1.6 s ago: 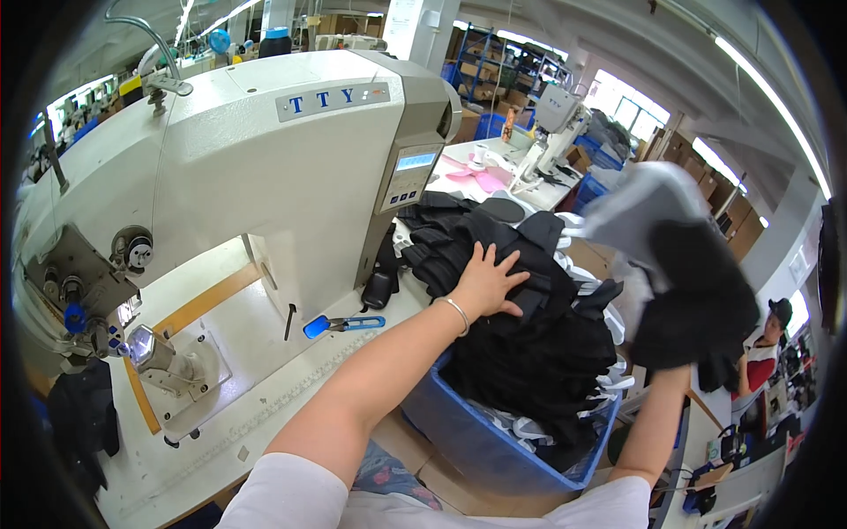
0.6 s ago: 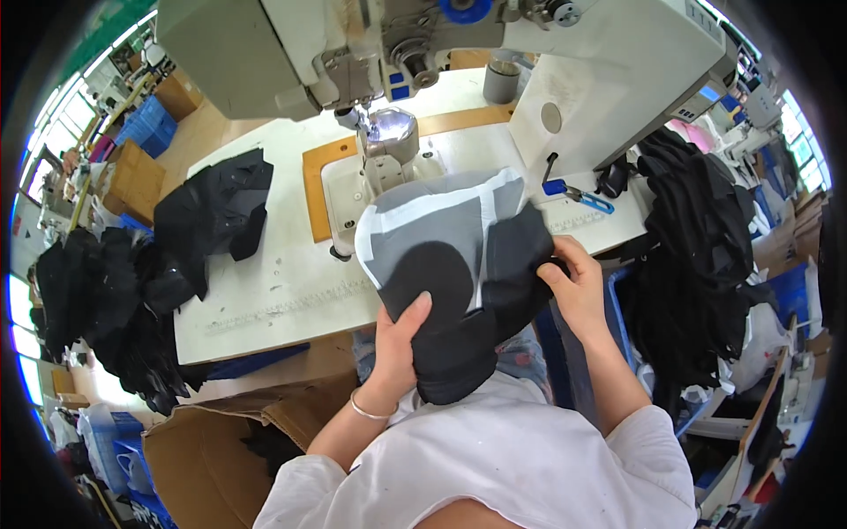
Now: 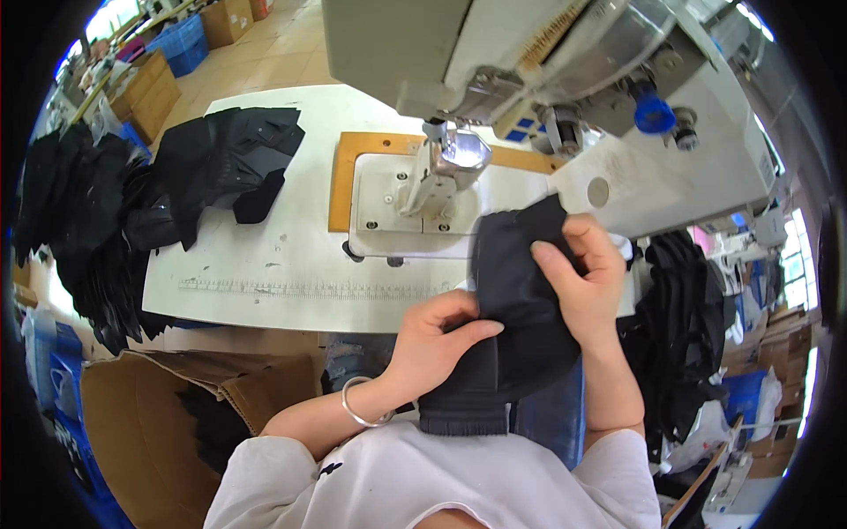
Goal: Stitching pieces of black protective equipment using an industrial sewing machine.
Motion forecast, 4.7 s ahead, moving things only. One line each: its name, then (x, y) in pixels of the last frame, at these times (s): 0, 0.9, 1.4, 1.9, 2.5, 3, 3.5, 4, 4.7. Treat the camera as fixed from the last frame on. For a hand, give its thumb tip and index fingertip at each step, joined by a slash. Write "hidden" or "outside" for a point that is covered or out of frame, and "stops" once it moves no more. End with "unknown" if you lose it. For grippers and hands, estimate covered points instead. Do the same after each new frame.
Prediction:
black and gray padded piece with ribbed cuff: (516, 320) (482, 261) (477, 261) (473, 259) (479, 257) (484, 256) stops
black molded armor panel: (218, 167) (218, 167) (224, 203) (332, 270) (344, 265) (356, 269) (354, 280) (358, 268) (357, 268)
left hand: (496, 324)/(487, 324) (326, 134)/(314, 116) (259, 153)/(245, 126) (361, 153)/(349, 159) (392, 153)/(376, 104) (392, 163)/(365, 148) (387, 173)/(347, 163) (401, 163)/(376, 146) (401, 165)/(374, 145)
right hand: (535, 249)/(546, 233) (492, 161)/(496, 171) (483, 170)/(481, 156) (470, 176)/(472, 154) (473, 178)/(477, 162) (471, 185)/(470, 165) (477, 182)/(476, 162) stops

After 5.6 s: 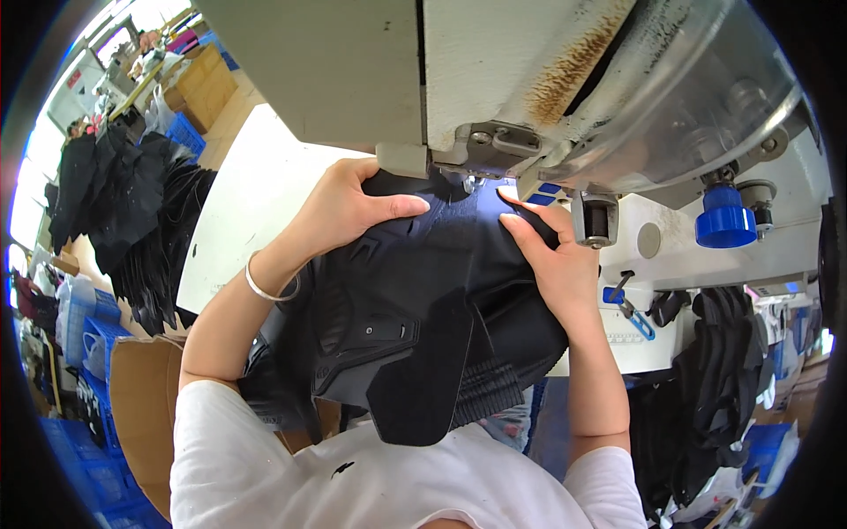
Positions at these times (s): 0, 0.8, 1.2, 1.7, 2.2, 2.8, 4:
black and gray padded piece with ribbed cuff: (513, 311) (512, 308) (522, 302) (524, 298) (530, 295) (530, 281) (541, 278)
black molded armor panel: (371, 307) (336, 290) (369, 297) (372, 286) (375, 277) (375, 263) (375, 263)
left hand: (420, 203)/(399, 185) (426, 179)/(413, 185) (430, 191)/(416, 180) (428, 181)/(416, 177) (429, 174)/(414, 181) (432, 162)/(417, 173) outside/(435, 510)
right hand: (507, 225)/(512, 207) (510, 218)/(539, 230) (520, 219)/(522, 198) (524, 209)/(529, 202) (525, 197)/(531, 190) (542, 198)/(549, 184) (557, 360)/(521, 310)

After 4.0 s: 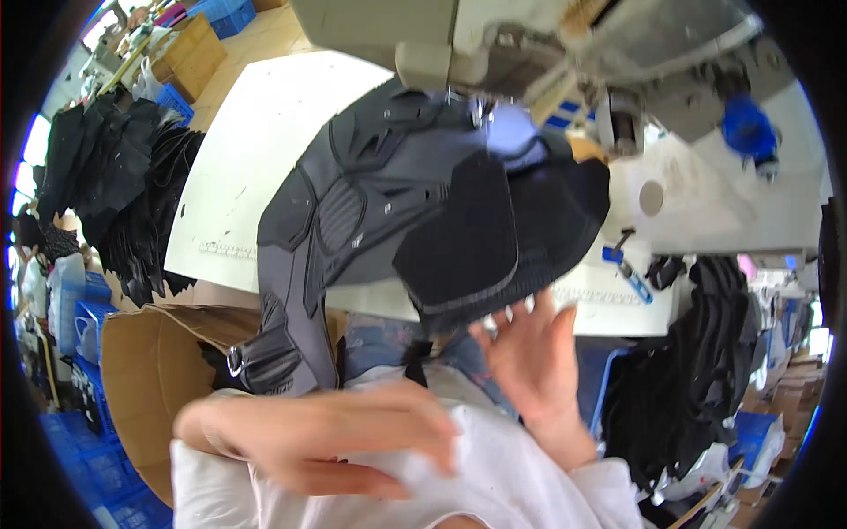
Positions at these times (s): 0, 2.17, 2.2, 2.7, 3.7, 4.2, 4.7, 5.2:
black and gray padded piece with ribbed cuff: (545, 222) (546, 220) (547, 220) (534, 223) (551, 210) (553, 203) (538, 214) (542, 211)
black molded armor panel: (373, 205) (337, 157) (335, 157) (331, 176) (333, 189) (331, 192) (338, 178) (332, 183)
left hand: (399, 498)/(445, 469) (335, 270)/(367, 223) (350, 243)/(405, 193) (395, 263)/(425, 231) (412, 264)/(434, 246) (423, 253)/(452, 220) (405, 254)/(428, 219) (411, 255)/(433, 221)
right hand: (564, 306)/(523, 258) (487, 267)/(523, 244) (488, 265)/(524, 243) (472, 272)/(503, 251) (474, 263)/(513, 248) (480, 257)/(509, 242) (476, 259)/(511, 241) (467, 260)/(502, 238)

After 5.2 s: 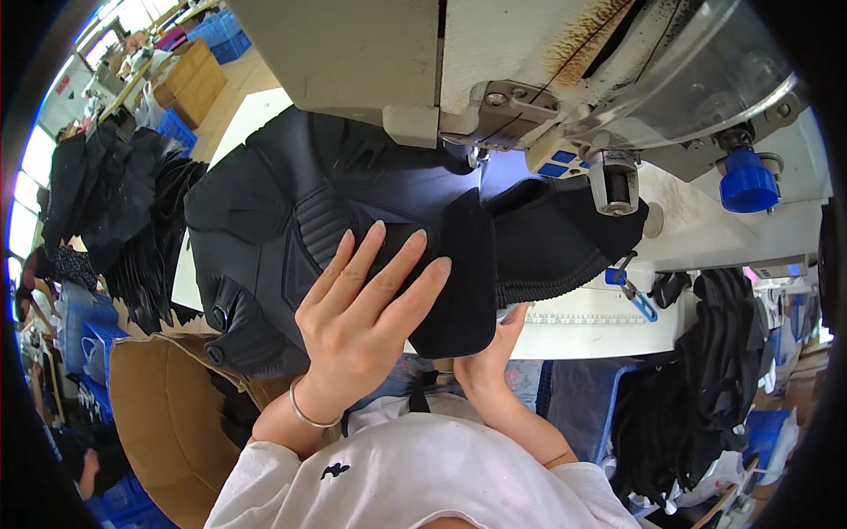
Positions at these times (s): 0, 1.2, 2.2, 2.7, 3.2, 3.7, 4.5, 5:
black and gray padded piece with ribbed cuff: (545, 241) (552, 229) (545, 229) (547, 226) (534, 239) (532, 240) (501, 270) (385, 368)
black molded armor panel: (333, 225) (331, 224) (333, 220) (332, 194) (337, 159) (336, 161) (306, 187) (195, 358)
left hand: (414, 296)/(434, 263) (443, 277)/(454, 233) (443, 276)/(459, 250) (432, 258)/(453, 233) (413, 238)/(443, 212) (399, 235)/(435, 203) (346, 279)/(374, 237) (216, 331)/(219, 298)
right hand: (471, 293)/(506, 268) (481, 271)/(520, 247) (471, 282)/(506, 257) (471, 281)/(498, 258) (448, 275)/(481, 254) (443, 273)/(472, 259) (420, 318)/(449, 293) (373, 405)/(392, 357)

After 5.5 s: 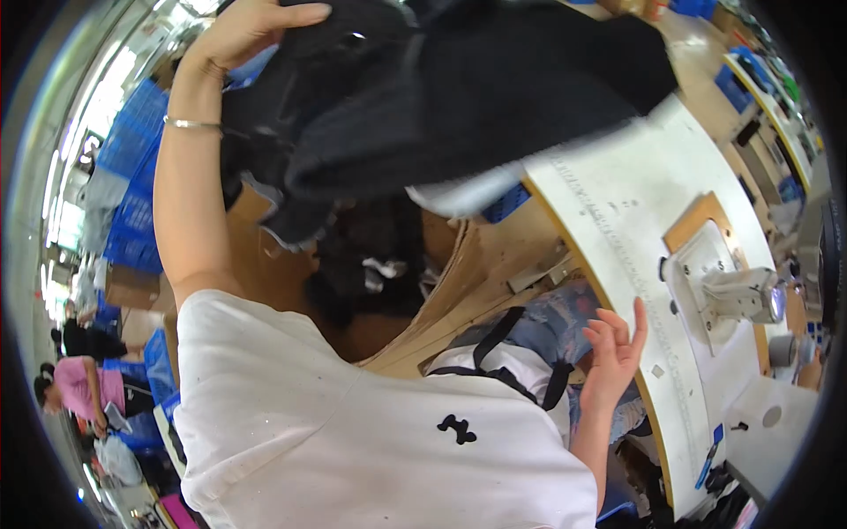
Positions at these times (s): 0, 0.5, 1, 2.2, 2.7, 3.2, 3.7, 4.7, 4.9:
black and gray padded piece with ribbed cuff: (510, 99) (377, 154) hidden hidden hidden hidden hidden hidden hidden
black molded armor panel: (304, 99) (328, 176) hidden hidden hidden hidden hidden hidden hidden
black molded armor panel: hidden hidden hidden (627, 121) (592, 108) (592, 108) (592, 108) (603, 107) (624, 120)
left hand: (319, 15)/outside (288, 206)/(300, 191) outside (553, 61)/(547, 60) (386, 2)/(381, 6) outside outside (558, 137)/(586, 96) (598, 155)/(630, 140)
right hand: (606, 324)/(636, 299) (604, 326)/(619, 308) (625, 319)/(623, 310) (630, 316)/(631, 310) (585, 291)/(608, 248) (586, 292)/(607, 246) (580, 293)/(600, 251) (593, 290)/(600, 268) (605, 341)/(612, 323)

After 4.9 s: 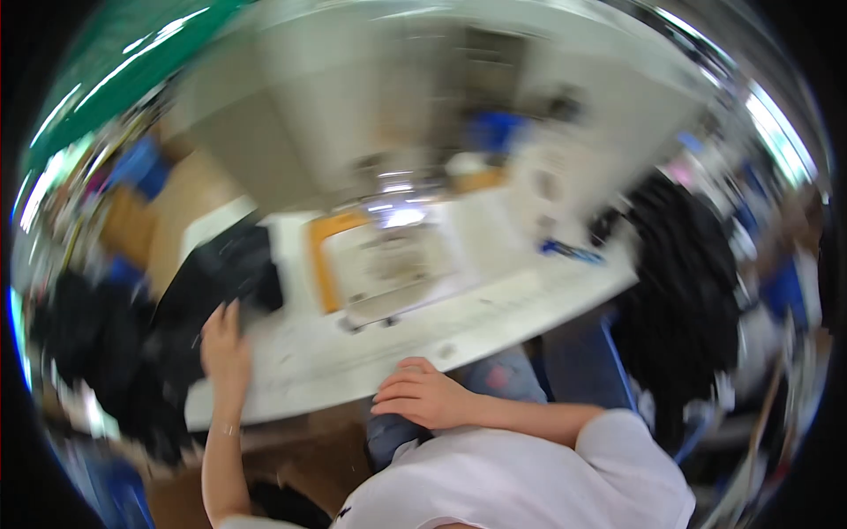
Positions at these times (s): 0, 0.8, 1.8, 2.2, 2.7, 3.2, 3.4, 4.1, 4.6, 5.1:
black molded armor panel: (218, 291) (223, 307) (223, 307) (223, 307) (223, 307) (223, 307) (223, 307) (273, 341) (320, 352) (330, 339)
black and gray padded piece with ribbed cuff: hidden (759, 197) (507, 347) (506, 353) (523, 314) (452, 293) (450, 288) (441, 298) (443, 296) (445, 289)
left hand: (240, 340)/(232, 304) (279, 350)/(264, 331) (473, 367)/(453, 336) (475, 373)/(437, 327) (526, 334)/(518, 330) (423, 279)/(425, 317) (402, 273)/(417, 295) (301, 262)/(289, 243) (354, 249)/(334, 228) (362, 244)/(326, 199)
right hand: (398, 403)/(380, 400) (782, 219)/(786, 195) (556, 329)/(544, 298) (558, 338)/(547, 304) (470, 240)/(494, 232) (426, 205)/(450, 218) (422, 208)/(438, 211) (415, 204)/(442, 206) (420, 212)/(433, 219) (417, 213)/(426, 215)

